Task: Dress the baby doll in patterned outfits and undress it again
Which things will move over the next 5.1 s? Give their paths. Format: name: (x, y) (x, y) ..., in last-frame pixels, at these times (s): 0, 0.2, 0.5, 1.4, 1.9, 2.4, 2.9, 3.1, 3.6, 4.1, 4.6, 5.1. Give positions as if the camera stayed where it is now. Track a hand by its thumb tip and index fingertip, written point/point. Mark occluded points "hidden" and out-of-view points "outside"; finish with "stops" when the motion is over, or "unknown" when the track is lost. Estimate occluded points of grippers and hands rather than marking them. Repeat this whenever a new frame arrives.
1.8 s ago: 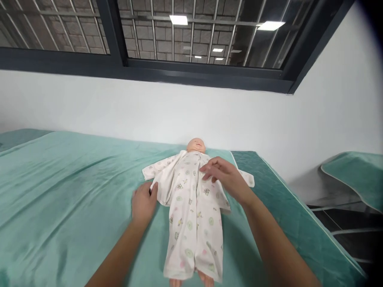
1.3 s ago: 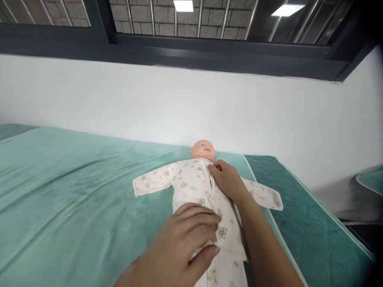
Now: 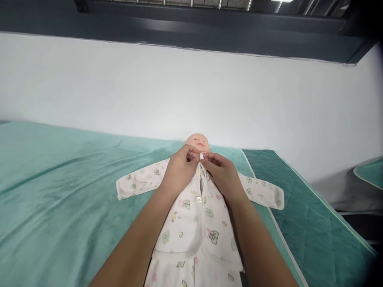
left hand: (198, 157)/(200, 154) (199, 156)/(200, 157) (198, 157)/(198, 159) (197, 161)/(200, 155) (198, 164)/(197, 170) (204, 169)/(202, 174) (203, 172)/(203, 173) (202, 173)/(201, 173) (205, 175)/(201, 175) (207, 175)/(202, 173) (201, 178)/(200, 174) (202, 176)/(198, 168)
right hand: (203, 159)/(201, 158) (207, 157)/(201, 158) (203, 159)/(201, 157) (201, 164)/(202, 160) (202, 178)/(216, 187) (206, 171)/(211, 182) (207, 167)/(208, 176) (208, 165)/(210, 177) (205, 167)/(204, 173) (203, 164)/(202, 171) (203, 167)/(200, 169) (204, 171)/(201, 168)

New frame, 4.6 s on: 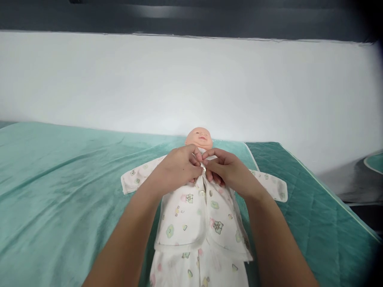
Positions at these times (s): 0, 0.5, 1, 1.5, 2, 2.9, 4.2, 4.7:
white patterned button-up baby shirt: (202, 199) (202, 199) (201, 198) (204, 200) (201, 197) (201, 201) (199, 193) (199, 190)
left hand: (202, 172)/(202, 167) (203, 169)/(199, 161) (203, 171)/(203, 166) (205, 189)/(200, 195) (197, 207)/(196, 208) (201, 203)/(196, 203) (158, 171)/(164, 162) (119, 197)/(125, 180)
right hand: (205, 161)/(202, 162) (205, 164)/(202, 161) (207, 161)/(205, 161) (205, 181)/(218, 190) (211, 209)/(220, 219) (203, 213)/(204, 201) (229, 174)/(226, 162) (269, 246)/(267, 221)

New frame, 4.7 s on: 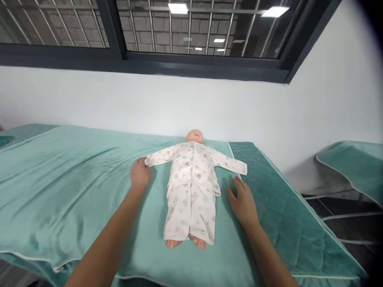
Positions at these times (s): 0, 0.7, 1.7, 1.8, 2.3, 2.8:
left hand: (146, 167)/(148, 159) (159, 190)/(162, 188) (138, 162)/(142, 159) stops
right hand: (229, 188)/(231, 179) (215, 214)/(212, 205) (215, 259)/(209, 252) (215, 256)/(210, 244) (188, 242)/(179, 244) (190, 251)/(180, 246)

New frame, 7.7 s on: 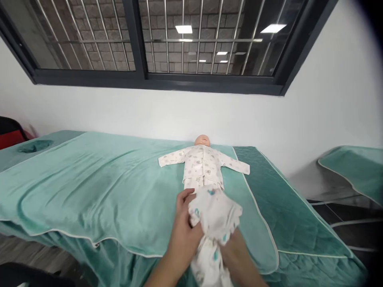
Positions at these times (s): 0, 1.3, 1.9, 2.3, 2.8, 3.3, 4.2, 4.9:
white baby garment with teal print: (213, 227) (241, 162) stops
left hand: (206, 217)/(200, 196) (201, 145)/(204, 144) (202, 145)/(204, 143) (202, 145)/(206, 143) (203, 145)/(204, 147) (203, 147)/(203, 150) (203, 148)/(204, 151) (205, 150)/(203, 149)
right hand: (205, 228)/(201, 204) (206, 147)/(204, 144) (207, 147)/(205, 144) (206, 146)/(201, 144) (207, 145)/(206, 148) (205, 147)/(205, 150) (206, 148)/(205, 150) (206, 147)/(208, 152)

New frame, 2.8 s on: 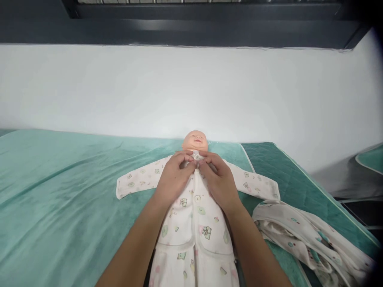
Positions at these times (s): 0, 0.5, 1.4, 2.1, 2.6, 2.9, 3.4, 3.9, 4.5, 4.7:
left hand: (194, 161)/(197, 164) (194, 168)/(194, 172) (195, 169)/(196, 175) (199, 176)/(195, 172) (185, 160)/(182, 162) (183, 157)/(180, 161) (199, 187)/(195, 190) (197, 185)/(193, 188) (196, 188)/(194, 194) (195, 187)/(193, 194)
right hand: (203, 162)/(200, 168) (199, 168)/(200, 174) (201, 169)/(199, 173) (201, 168)/(206, 179) (218, 158)/(220, 164) (213, 157)/(217, 170) (202, 177)/(219, 188) (202, 181)/(207, 197) (200, 190)/(202, 194) (200, 188)/(200, 191)

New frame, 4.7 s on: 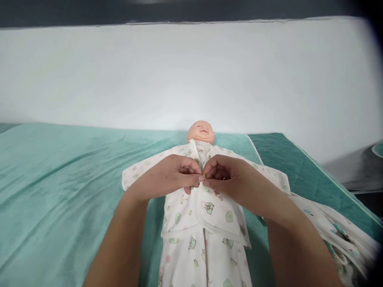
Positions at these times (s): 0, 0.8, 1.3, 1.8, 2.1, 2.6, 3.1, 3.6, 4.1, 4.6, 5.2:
white patterned button-up baby shirt: (201, 192) (201, 190) (201, 191) (200, 191) (200, 191) (202, 191) (200, 192) (238, 182) (165, 186) (161, 184) (164, 192)
left hand: (203, 178)/(200, 185) (199, 176)/(199, 181) (204, 179)/(200, 179) (206, 180)/(201, 177) (202, 178)/(203, 177) (205, 181)/(204, 178) (199, 176)/(200, 174) (156, 153)/(161, 147) (178, 153)/(176, 152) (156, 152)/(165, 144) (166, 156)/(175, 151)
right hand: (207, 179)/(208, 182) (208, 177)/(205, 174) (205, 173)/(205, 171) (206, 170)/(205, 172) (210, 178)/(207, 174) (210, 173)/(207, 173) (205, 173)/(204, 171) (236, 154)/(236, 147) (228, 155)/(220, 149) (231, 157)/(218, 145) (237, 163)/(225, 152)

